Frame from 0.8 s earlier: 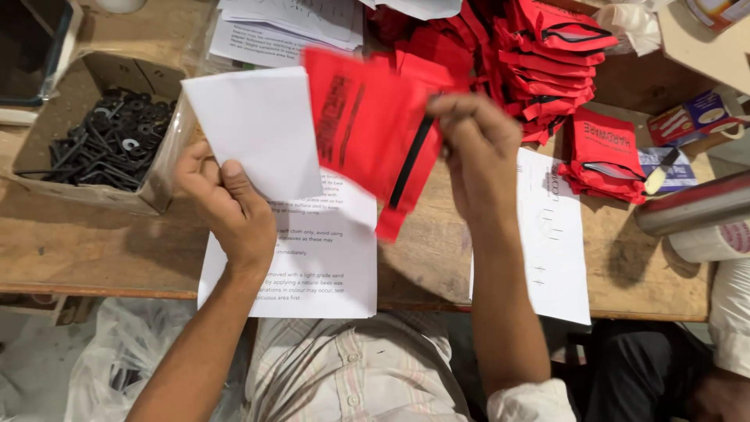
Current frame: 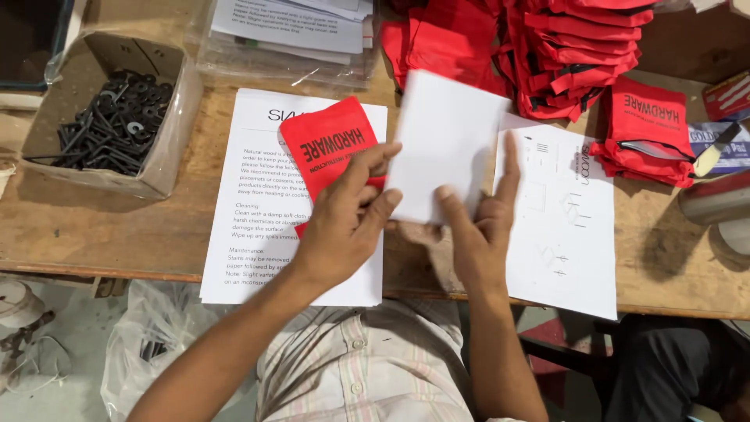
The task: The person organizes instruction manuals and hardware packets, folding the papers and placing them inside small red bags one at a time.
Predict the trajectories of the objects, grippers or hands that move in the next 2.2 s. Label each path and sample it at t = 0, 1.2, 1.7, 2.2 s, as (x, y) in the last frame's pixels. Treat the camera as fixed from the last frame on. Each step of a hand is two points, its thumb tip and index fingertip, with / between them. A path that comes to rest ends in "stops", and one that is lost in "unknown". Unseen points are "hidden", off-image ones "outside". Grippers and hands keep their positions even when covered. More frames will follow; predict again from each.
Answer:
red hardware bag: (332, 152) (347, 163) (303, 182) (306, 178)
folded white paper: (443, 147) (430, 148) (430, 148) (419, 262)
left hand: (390, 189)/(397, 158) (353, 247)/(360, 225) (344, 239)/(333, 216) (343, 220)/(337, 218)
right hand: (439, 198)/(492, 141) (423, 180)/(411, 186) (390, 200)/(389, 199) (439, 278)/(469, 226)

